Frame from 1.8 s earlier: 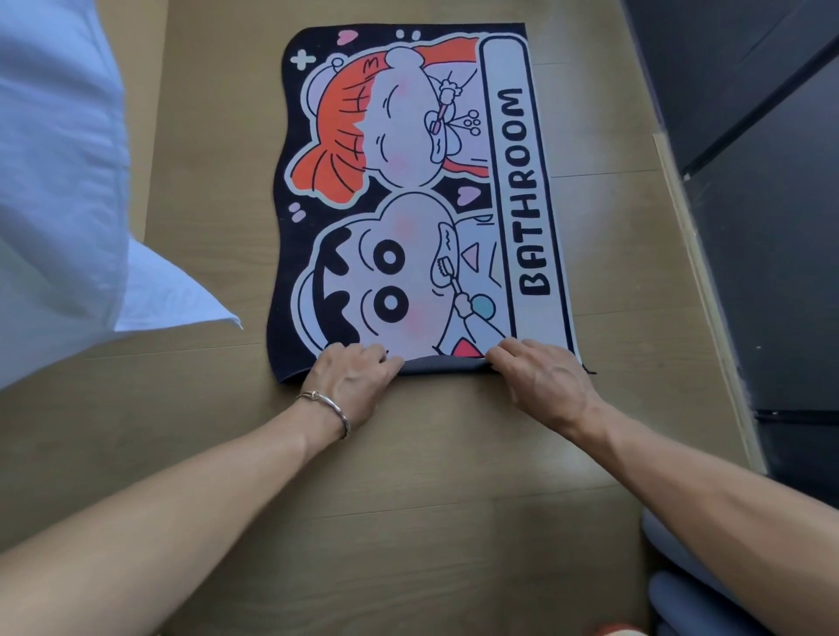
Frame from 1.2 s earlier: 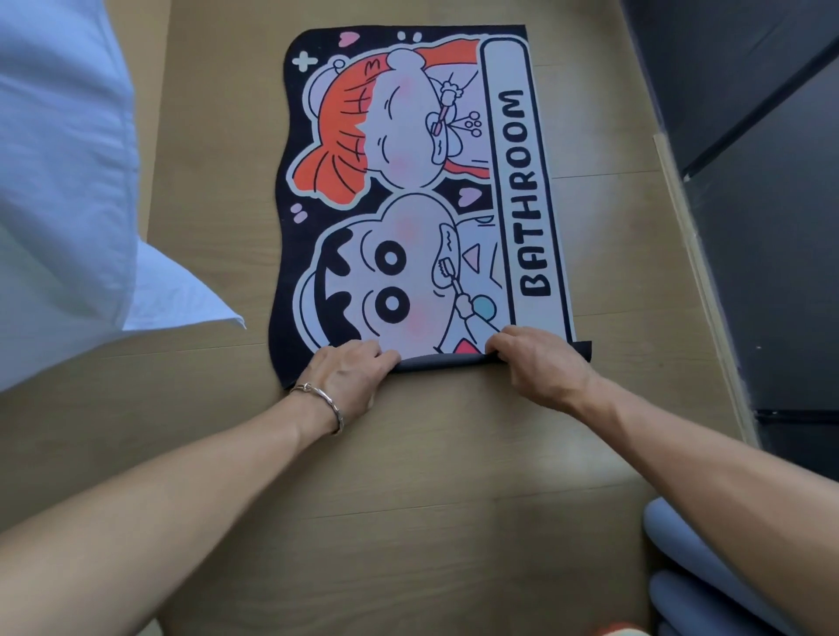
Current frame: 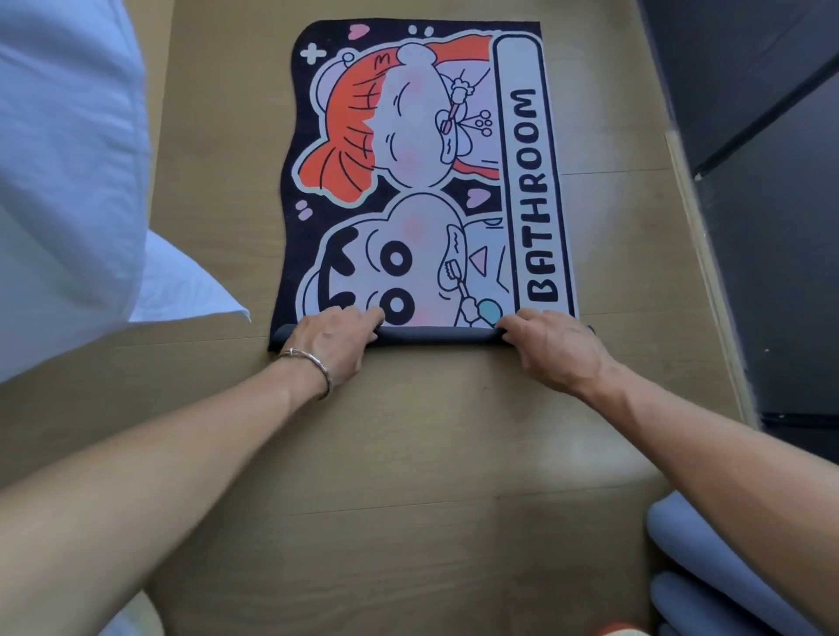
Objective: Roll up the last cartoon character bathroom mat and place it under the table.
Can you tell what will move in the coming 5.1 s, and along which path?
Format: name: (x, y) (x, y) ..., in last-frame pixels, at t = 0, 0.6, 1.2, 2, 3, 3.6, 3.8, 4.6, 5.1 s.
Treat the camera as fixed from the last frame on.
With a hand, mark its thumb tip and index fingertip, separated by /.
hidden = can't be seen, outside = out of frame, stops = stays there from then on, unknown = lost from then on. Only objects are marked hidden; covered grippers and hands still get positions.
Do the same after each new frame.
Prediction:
cartoon character bathroom mat: (426, 187) (425, 200) (426, 210) (413, 227) (419, 226) (418, 220) (420, 216) (416, 191) (417, 180)
left hand: (372, 323)/(372, 315) (356, 372)/(356, 353) (383, 349)/(372, 345) (382, 370)/(379, 357) (384, 355)/(387, 325) (360, 348)/(373, 338) (364, 335)/(380, 319) (424, 314)/(417, 259) (372, 278)/(417, 242)
right hand: (503, 325)/(502, 324) (513, 355)/(515, 345) (501, 340)/(505, 347) (499, 362)/(497, 350) (485, 351)/(484, 330) (488, 371)/(469, 329) (454, 380)/(432, 325) (440, 338)/(445, 281) (461, 290)/(438, 243)

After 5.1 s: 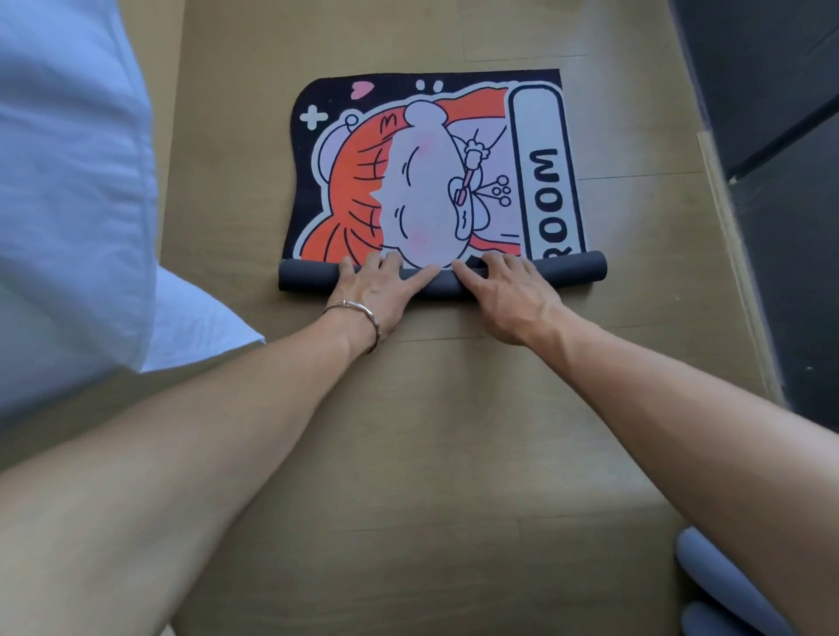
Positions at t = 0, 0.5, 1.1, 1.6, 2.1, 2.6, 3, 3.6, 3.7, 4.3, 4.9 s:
cartoon character bathroom mat: (435, 187) (431, 261) (435, 305) (435, 292) (431, 275) (431, 259) (433, 249) (440, 315) (439, 331) (443, 342) (443, 320)
left hand: (388, 289)/(435, 252) (404, 367)/(451, 332) (408, 420)/(438, 384) (422, 405)/(435, 350) (443, 372)/(436, 312) (433, 357)/(445, 300) (434, 328)/(440, 269) (436, 384)/(455, 331) (439, 401)/(456, 348) (438, 409)/(453, 350) (449, 384)/(442, 323)
right hand: (481, 302)/(456, 252) (498, 369)/(460, 327) (510, 447)/(474, 382) (436, 426)/(457, 345) (452, 423)/(458, 350) (434, 360)/(447, 289) (478, 328)/(466, 273) (483, 388)/(468, 341) (487, 407)/(472, 360) (433, 449)/(459, 375) (437, 380)/(452, 316)

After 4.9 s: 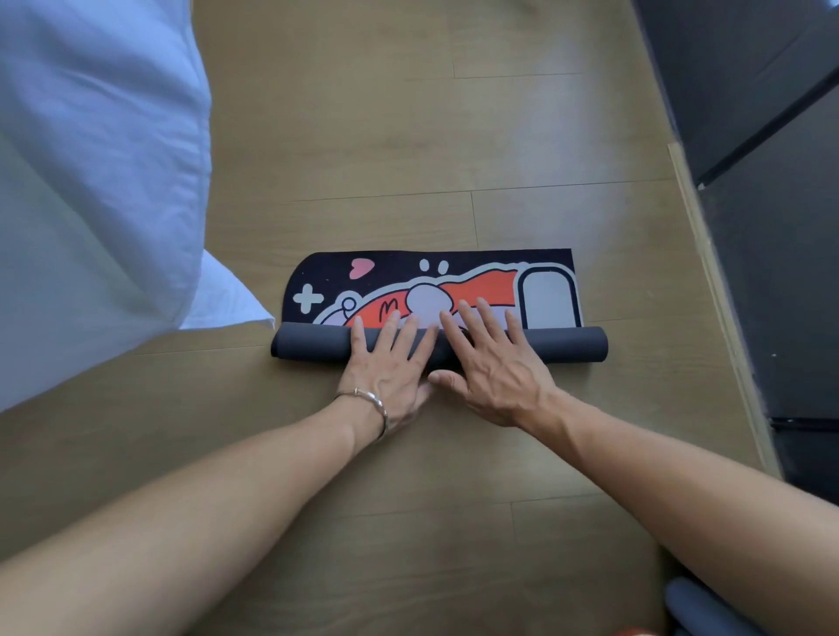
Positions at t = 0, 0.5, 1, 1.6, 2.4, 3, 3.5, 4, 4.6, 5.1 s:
cartoon character bathroom mat: (437, 312) (434, 295) (435, 278) (431, 334) (432, 386) (479, 260) (568, 275) (623, 300) (718, 273) (716, 278)
left hand: (443, 374)/(435, 316) (442, 315)/(435, 265) (429, 305)/(434, 256) (422, 348)/(431, 303) (424, 397)/(432, 356) (482, 277)/(461, 242) (546, 254)/(583, 246) (596, 269)/(600, 291) (625, 313)/(626, 324) (599, 314)/(594, 323)
right hand: (431, 365)/(445, 309) (432, 370)/(446, 291) (446, 322)/(449, 255) (463, 343)/(436, 306) (464, 400)/(491, 355) (519, 243)/(552, 179) (547, 207)/(538, 230) (609, 251)/(619, 240) (695, 274)/(724, 227) (707, 288)/(732, 246)

